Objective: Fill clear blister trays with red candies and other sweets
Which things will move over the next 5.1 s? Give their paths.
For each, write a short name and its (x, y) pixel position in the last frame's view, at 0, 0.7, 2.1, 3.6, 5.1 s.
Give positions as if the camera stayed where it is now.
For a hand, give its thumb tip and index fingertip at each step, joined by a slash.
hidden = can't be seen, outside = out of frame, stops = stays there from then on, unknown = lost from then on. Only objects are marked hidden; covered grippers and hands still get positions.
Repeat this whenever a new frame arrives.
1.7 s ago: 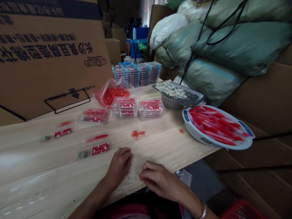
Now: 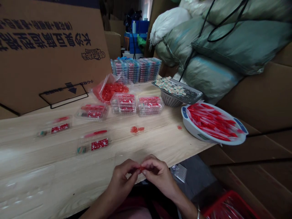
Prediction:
small square red candy: (141, 168) (145, 175) (145, 171) stops
small square red candy: (141, 129) (141, 129) (130, 142) (133, 170) (138, 172)
left hand: (140, 170)/(143, 172) (133, 171)/(136, 168) (129, 145)/(132, 143) (137, 169)/(134, 169) (140, 147)/(138, 149)
right hand: (142, 171)/(140, 170) (145, 173)/(142, 177) (133, 146)/(132, 145) (134, 172)/(138, 167) (140, 148)/(141, 148)

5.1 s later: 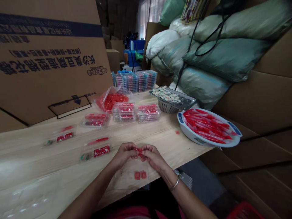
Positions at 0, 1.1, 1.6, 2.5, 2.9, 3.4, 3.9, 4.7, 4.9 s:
small square red candy: (141, 155) (136, 161) (136, 167) (136, 180) (133, 169) (134, 171) (132, 171) stops
small square red candy: hidden (136, 146) (136, 146) (136, 146) (136, 146) (136, 146) (136, 147) (145, 149) (148, 151)
small square red candy: hidden hidden hidden hidden hidden hidden hidden (136, 150) (130, 142)
left hand: (140, 152)/(139, 153) (140, 157)/(137, 157) (143, 174)/(137, 177) (139, 183)/(134, 180) (135, 166)/(131, 172) (127, 177)/(129, 172) (131, 157)/(133, 154) (139, 152)/(140, 152) (133, 145)/(135, 145)
right hand: (140, 152)/(141, 152) (140, 156)/(141, 158) (141, 178)/(141, 181) (136, 177)/(139, 177) (137, 172)/(139, 169) (135, 174)/(134, 175) (141, 149)/(133, 146) (142, 153)/(144, 152) (145, 152)/(148, 152)

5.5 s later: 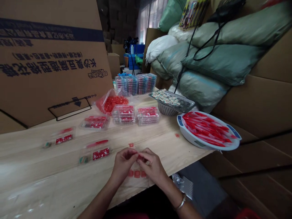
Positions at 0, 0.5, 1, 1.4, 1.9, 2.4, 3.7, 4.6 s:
clear blister tray with candy pockets: (132, 172) (132, 172) (132, 172) (132, 172) (132, 172) (132, 172) (132, 172) (121, 175)
small square red candy: (131, 173) (131, 173) (131, 173) (131, 173) (131, 173) (131, 173) hidden (125, 174)
small square red candy: (139, 157) (137, 163) (135, 165) (136, 173) (127, 172) (123, 175) hidden (119, 175)
small square red candy: (131, 145) (131, 145) (131, 145) (131, 145) (131, 145) (130, 147) (118, 178) hidden
left hand: (138, 155)/(137, 154) (136, 166)/(137, 161) (133, 169)/(136, 161) (135, 170)/(138, 174) (121, 176)/(123, 166) (119, 179)/(123, 170) (115, 183)/(116, 180) (119, 174)/(121, 177)
right hand: (138, 160)/(133, 157) (140, 167)/(139, 169) (136, 172)/(136, 173) (138, 174)/(139, 174) (125, 175)/(129, 174) (132, 151)/(128, 151) (120, 181)/(119, 184) (137, 200)/(133, 161)

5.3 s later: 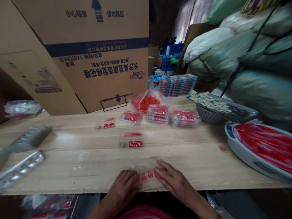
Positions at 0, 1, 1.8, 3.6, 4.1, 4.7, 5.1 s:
clear blister tray with candy pockets: (144, 171) (124, 126) hidden hidden hidden hidden hidden
blister tray with red packet and stick: (131, 141) (127, 130) (132, 114) stops
blister tray with red packet and stick: (106, 123) (106, 123) (105, 125) (117, 149) (120, 150) stops
clear blister tray with candy pockets: (89, 163) (89, 163) (106, 162) (152, 159) stops
small square red candy: hidden hidden hidden hidden (193, 152) (174, 177) (160, 170)
left hand: (136, 189)/(141, 178) (105, 141)/(103, 135) (107, 133)/(104, 126) (130, 177)/(134, 167) (163, 148)/(168, 149) (175, 180)/(169, 177) (163, 173)/(154, 170)
right hand: (162, 179)/(154, 171) (132, 139)/(127, 121) (115, 167)/(113, 151) (167, 137)/(166, 137) (193, 153)/(190, 154) (174, 183)/(173, 182) (161, 174)/(159, 171)

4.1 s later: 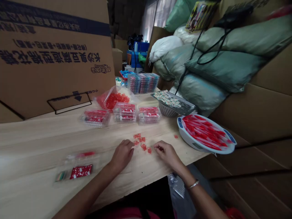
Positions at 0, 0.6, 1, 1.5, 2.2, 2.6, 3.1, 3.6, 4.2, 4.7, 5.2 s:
small square red candy: (156, 148) (138, 181) (124, 179) (132, 164) stops
small square red candy: hidden hidden hidden hidden (138, 167) (137, 184) (126, 183) (121, 185) (125, 183) (127, 165) (127, 165)
left hand: (131, 150)/(135, 150) (139, 183)/(135, 181) (127, 181)/(119, 179) (123, 174)/(126, 179) (141, 171)/(140, 165) (140, 187)/(135, 185) (131, 190)/(123, 186) (126, 174)/(123, 173) (125, 177)/(122, 169) (119, 168)/(121, 168) (117, 171)/(118, 168)
right hand: (156, 148)/(154, 150) (140, 185)/(138, 184) (127, 181)/(124, 178) (136, 157)/(132, 155) (138, 172)/(138, 168) (142, 187)/(138, 190) (133, 194)/(127, 191) (126, 188)/(123, 188) (127, 182)/(126, 183) (142, 151)/(140, 152) (124, 170)/(123, 173)

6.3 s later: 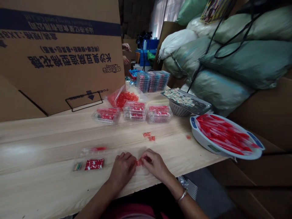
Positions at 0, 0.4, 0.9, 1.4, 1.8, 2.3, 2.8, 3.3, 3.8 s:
small square red candy: hidden hidden hidden hidden hidden (144, 159) (136, 162) (129, 165) hidden
small square red candy: hidden hidden hidden hidden hidden hidden hidden (152, 144) (123, 166)
left hand: (133, 164)/(136, 165) (133, 163)/(137, 166) (135, 165)/(138, 167) (133, 165)/(136, 169) (131, 166)/(137, 164) (123, 168)/(127, 156) (121, 169)/(125, 160) (123, 170)/(123, 162) (119, 172)/(122, 166)
right hand: (144, 160)/(142, 162) (143, 158)/(141, 157) (146, 164)/(143, 164) (145, 163)/(142, 163) (145, 163)/(143, 163) (144, 162)/(141, 162) (127, 167)/(125, 172) (153, 147)/(153, 148) (123, 166)/(122, 169)

